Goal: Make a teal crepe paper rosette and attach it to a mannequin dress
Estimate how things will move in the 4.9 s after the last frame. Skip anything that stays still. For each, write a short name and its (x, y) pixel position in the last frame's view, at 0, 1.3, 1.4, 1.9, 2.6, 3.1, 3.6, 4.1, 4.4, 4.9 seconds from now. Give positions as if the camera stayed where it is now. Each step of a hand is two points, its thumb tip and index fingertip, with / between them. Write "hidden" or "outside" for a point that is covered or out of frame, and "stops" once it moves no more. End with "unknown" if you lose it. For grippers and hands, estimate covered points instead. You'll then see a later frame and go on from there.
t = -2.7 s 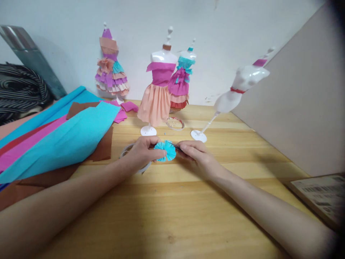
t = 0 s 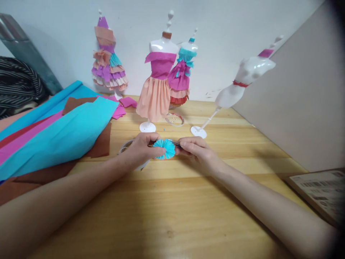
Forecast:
teal crepe paper rosette: (164, 149) (164, 150) (164, 151) (164, 153) (164, 154) (164, 154) (164, 154) (167, 151) (167, 149) (170, 159)
blue-handled thread snips: (178, 145) (179, 146) (178, 146) (177, 146) (177, 148) (176, 148) (177, 149) (180, 139) (181, 134) (176, 137)
left hand: (167, 153)/(159, 152) (166, 155)/(161, 154) (166, 156)/(162, 155) (165, 156)/(161, 156) (164, 157)/(158, 156) (164, 157)/(158, 156) (164, 157)/(158, 157) (168, 155)/(162, 154) (170, 154)/(161, 154) (171, 163)/(166, 161)
right hand: (179, 143)/(178, 155) (181, 145)/(179, 157) (180, 145)/(180, 157) (179, 146)/(189, 157) (177, 146)/(183, 159) (177, 146)/(177, 159) (176, 146)/(180, 158) (181, 136)/(177, 147) (178, 137)/(178, 140) (174, 145)/(173, 141)

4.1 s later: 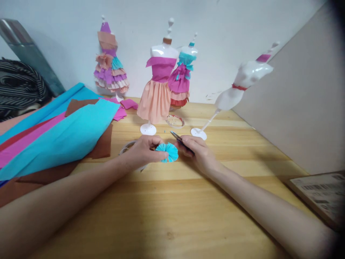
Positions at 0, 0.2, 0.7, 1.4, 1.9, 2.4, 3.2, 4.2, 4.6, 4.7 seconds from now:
teal crepe paper rosette: (167, 153) (167, 151) (170, 160) (170, 165) (170, 164) (165, 148) (167, 153) (167, 148) stops
blue-handled thread snips: (180, 141) (182, 136) (176, 138) (177, 147) (176, 148) (163, 129) (168, 132) (184, 143) stops
left hand: (169, 157)/(162, 156) (170, 155)/(161, 155) (171, 165)/(166, 163) (167, 166)/(160, 167) (169, 165)/(160, 167) (166, 151)/(159, 153) (168, 156)/(160, 158) (169, 153)/(165, 151) stops
right hand: (181, 138)/(177, 149) (178, 138)/(179, 142) (174, 146)/(173, 143) (176, 142)/(179, 133) (192, 128)/(192, 135) (189, 132)/(192, 142) (178, 141)/(170, 138) (170, 151)/(173, 149) stops

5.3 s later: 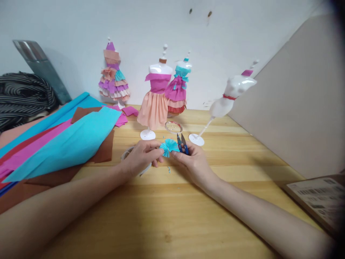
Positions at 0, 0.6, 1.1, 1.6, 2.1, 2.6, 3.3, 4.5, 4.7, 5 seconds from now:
teal crepe paper rosette: (169, 147) (164, 156) stops
blue-handled thread snips: (183, 145) (178, 151) (180, 149) (178, 149) (176, 148) (173, 149) stops
left hand: (165, 153)/(166, 157) (170, 156)/(163, 155) (172, 161)/(168, 150) (171, 156)/(166, 153) (172, 159)/(166, 157) (170, 158)/(165, 157) (166, 157)/(165, 157) stops
right hand: (171, 152)/(175, 151) (165, 161)/(169, 156) (165, 158)/(169, 152) (169, 153)/(169, 155) (176, 143)/(174, 157) (174, 148)/(170, 155) (174, 149)/(169, 154) (175, 149)/(173, 156) (175, 149)/(176, 158) (174, 149)/(177, 159)

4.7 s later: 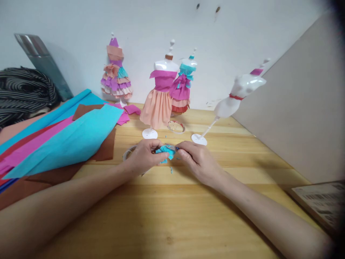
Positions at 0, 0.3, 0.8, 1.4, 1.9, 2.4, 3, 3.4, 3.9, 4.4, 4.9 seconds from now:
blue-handled thread snips: (174, 147) (175, 148) (179, 145) (175, 147) (174, 148) (178, 147) (181, 152) (183, 148) (185, 146) (183, 147) (181, 147)
right hand: (178, 149)/(179, 159) (177, 149)/(180, 159) (181, 146)/(180, 156) (178, 149)/(178, 156) (178, 149)/(180, 158) (180, 146)/(181, 157) (171, 161)/(170, 162) (173, 156)/(170, 158) (174, 152)/(179, 156) (173, 152)/(178, 157) (175, 151)/(180, 158)

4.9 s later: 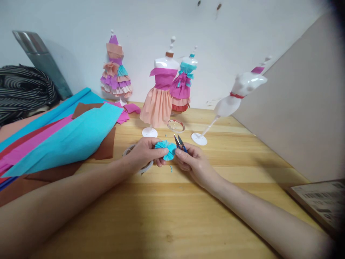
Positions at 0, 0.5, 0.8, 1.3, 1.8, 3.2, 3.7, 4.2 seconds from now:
left hand: (174, 154)/(166, 156) (170, 150)/(165, 154) (170, 151)/(165, 154) (170, 150)/(164, 154) (168, 149)/(164, 154) (168, 151)/(164, 156) (169, 151)/(163, 156) (172, 152)/(166, 156)
right hand: (175, 149)/(180, 157) (179, 145)/(182, 159) (177, 145)/(182, 160) (177, 145)/(180, 159) (176, 145)/(179, 158) (177, 146)/(180, 158) (178, 145)/(184, 157) (185, 140)/(178, 146)

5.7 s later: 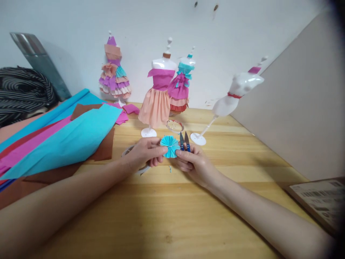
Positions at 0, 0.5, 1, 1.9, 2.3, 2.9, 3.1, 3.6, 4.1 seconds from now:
teal crepe paper rosette: (170, 147) (171, 153) (171, 153) (166, 156) (170, 153) (171, 150) (170, 150) (169, 153) (172, 157)
blue-handled thread snips: (184, 143) (184, 145) (184, 146) (181, 151) (185, 147) (187, 145) (186, 145) (183, 150) (180, 148)
left hand: (171, 149)/(166, 151) (170, 158)/(164, 162) (174, 161)/(168, 155) (172, 158)/(168, 155) (166, 139)/(164, 143) (169, 153)/(163, 155) (169, 152)/(163, 155) (171, 160)/(165, 154) (171, 162)/(167, 159)
right hand: (175, 151)/(184, 157) (174, 152)/(175, 150) (171, 153)/(175, 154) (167, 158)/(172, 159) (170, 153)/(175, 154) (173, 150)/(178, 152) (172, 150)/(177, 152) (170, 155)/(176, 157) (180, 149)/(179, 157)

